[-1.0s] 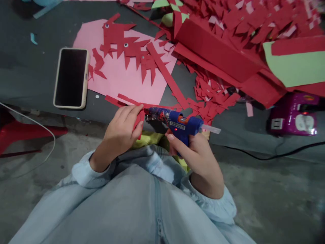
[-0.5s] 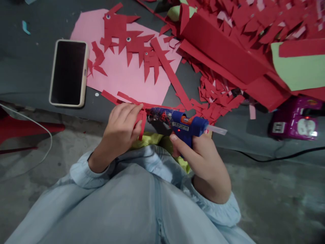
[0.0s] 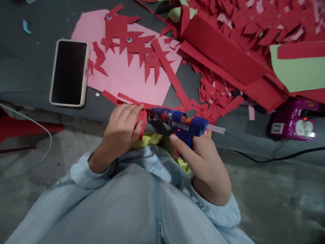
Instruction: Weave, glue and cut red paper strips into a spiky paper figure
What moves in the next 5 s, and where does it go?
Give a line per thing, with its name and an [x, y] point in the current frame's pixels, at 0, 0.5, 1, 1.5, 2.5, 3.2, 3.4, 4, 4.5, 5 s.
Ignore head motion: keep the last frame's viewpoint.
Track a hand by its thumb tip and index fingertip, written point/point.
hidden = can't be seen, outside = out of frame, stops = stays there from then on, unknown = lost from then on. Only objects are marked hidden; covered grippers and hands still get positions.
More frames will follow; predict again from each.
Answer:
blue hot glue gun: [183, 125] [183, 123] [183, 125] [197, 124] [230, 121] [232, 124] [237, 125] [241, 136] [247, 138] [227, 127]
woven red paper strips: [144, 114] [143, 113] [144, 114] [146, 112] [146, 111] [147, 110] [146, 110] [143, 108] [145, 107] [145, 111]
left hand: [139, 122]/[142, 107] [139, 122]/[142, 107] [139, 123]/[143, 107] [137, 122]/[143, 114] [140, 121]/[152, 112] [141, 125]/[164, 113] [139, 126]/[156, 111] [139, 124]/[149, 105] [136, 108]/[142, 92] [139, 107]/[141, 103]

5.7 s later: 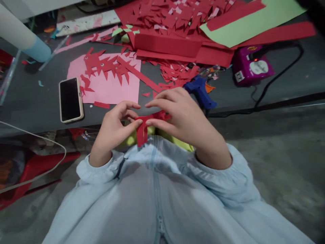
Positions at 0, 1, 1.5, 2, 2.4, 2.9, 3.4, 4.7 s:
woven red paper strips: [144, 124] [142, 124] [141, 126] [144, 126] [142, 121] [146, 122] [144, 118] [139, 115]
left hand: [143, 121]/[139, 109] [138, 122]/[134, 114] [140, 123]/[139, 115] [141, 123]/[141, 115] [138, 120]/[135, 114] [143, 123]/[140, 114] [138, 118]/[132, 112] [136, 118]/[128, 112]
right hand: [148, 119]/[147, 111] [159, 114]/[156, 110] [150, 119]/[152, 123] [157, 107]/[158, 113] [172, 104]/[171, 106] [148, 118]/[146, 121] [169, 105]/[169, 112] [188, 99]/[187, 98]

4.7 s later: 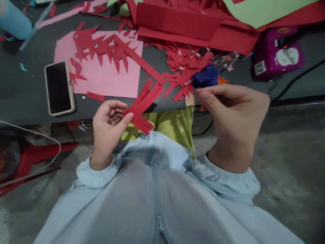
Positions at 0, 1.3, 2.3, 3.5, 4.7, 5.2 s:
woven red paper strips: [137, 111] [126, 105] [141, 111] [145, 116] [147, 118] [149, 117]
left hand: [134, 114]/[124, 107] [121, 104]/[115, 94] [136, 116]/[133, 110] [149, 113]/[141, 115] [151, 109]/[144, 114] [156, 112]/[146, 115]
right hand: [196, 94]/[195, 93] [179, 105]/[181, 106] [144, 111]/[149, 113] [144, 115]/[149, 116] [155, 103]/[160, 109] [149, 112]/[152, 116]

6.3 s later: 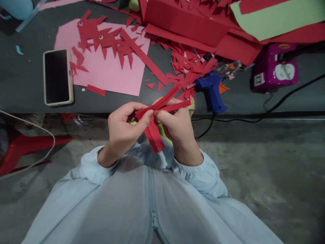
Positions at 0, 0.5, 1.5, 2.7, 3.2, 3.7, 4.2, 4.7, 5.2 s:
woven red paper strips: [152, 115] [144, 109] [149, 114] [151, 111] [152, 110] [150, 111] [142, 106] [144, 109] [141, 104]
left hand: [155, 113]/[151, 113] [148, 103]/[140, 107] [154, 110]/[149, 114] [153, 105]/[148, 116] [153, 107]/[149, 116] [157, 104]/[148, 113] [142, 97]/[141, 103] [149, 105]/[142, 108] [144, 101]/[141, 103]
right hand: [155, 116]/[152, 115] [160, 109]/[163, 111] [154, 113]/[153, 115] [151, 107]/[158, 115] [156, 108]/[161, 113] [154, 108]/[157, 112] [161, 106]/[163, 116] [154, 108]/[152, 113] [149, 114]/[146, 117]

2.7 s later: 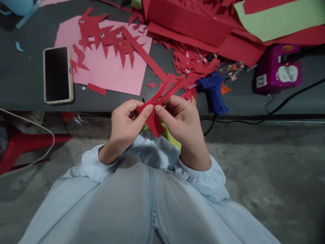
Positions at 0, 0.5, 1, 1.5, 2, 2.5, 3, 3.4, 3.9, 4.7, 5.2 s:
woven red paper strips: [152, 111] [153, 110] [151, 110] [143, 105] [145, 108] [141, 104] [143, 104] [140, 102] [134, 101] [135, 103] [146, 109]
left hand: [154, 105]/[149, 116] [154, 107]/[150, 116] [158, 104]/[149, 113] [143, 97]/[142, 103] [150, 105]/[143, 108] [145, 100]/[142, 103] [152, 102]/[145, 106] [147, 101]/[141, 104] [134, 98]/[134, 101] [137, 96]/[134, 102] [150, 107]/[140, 115]
right hand: [152, 107]/[159, 115] [157, 108]/[162, 113] [155, 108]/[158, 112] [162, 105]/[164, 116] [155, 108]/[153, 113] [150, 114]/[147, 117] [148, 114]/[144, 116] [167, 106]/[167, 111] [166, 109]/[164, 114] [157, 110]/[155, 114] [148, 115]/[147, 115]

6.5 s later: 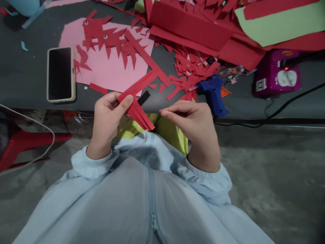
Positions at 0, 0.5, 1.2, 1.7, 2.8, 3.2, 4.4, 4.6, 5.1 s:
woven red paper strips: [133, 102] [127, 99] [122, 98] [120, 98] [150, 118] [150, 116] [157, 115] [158, 114] [152, 113]
left hand: [136, 94]/[127, 106] [129, 89]/[126, 99] [123, 98]/[118, 84] [120, 98]/[115, 82] [154, 114]/[146, 118] [153, 112]/[146, 118] [158, 111]/[152, 116] [158, 111]/[153, 116] [154, 107]/[148, 112]
right hand: [161, 113]/[160, 116] [153, 126]/[155, 128] [154, 119]/[154, 117] [151, 118]/[155, 126] [153, 112]/[157, 119] [156, 111]/[158, 115] [158, 112]/[156, 113] [159, 112]/[161, 114] [163, 105]/[167, 105]

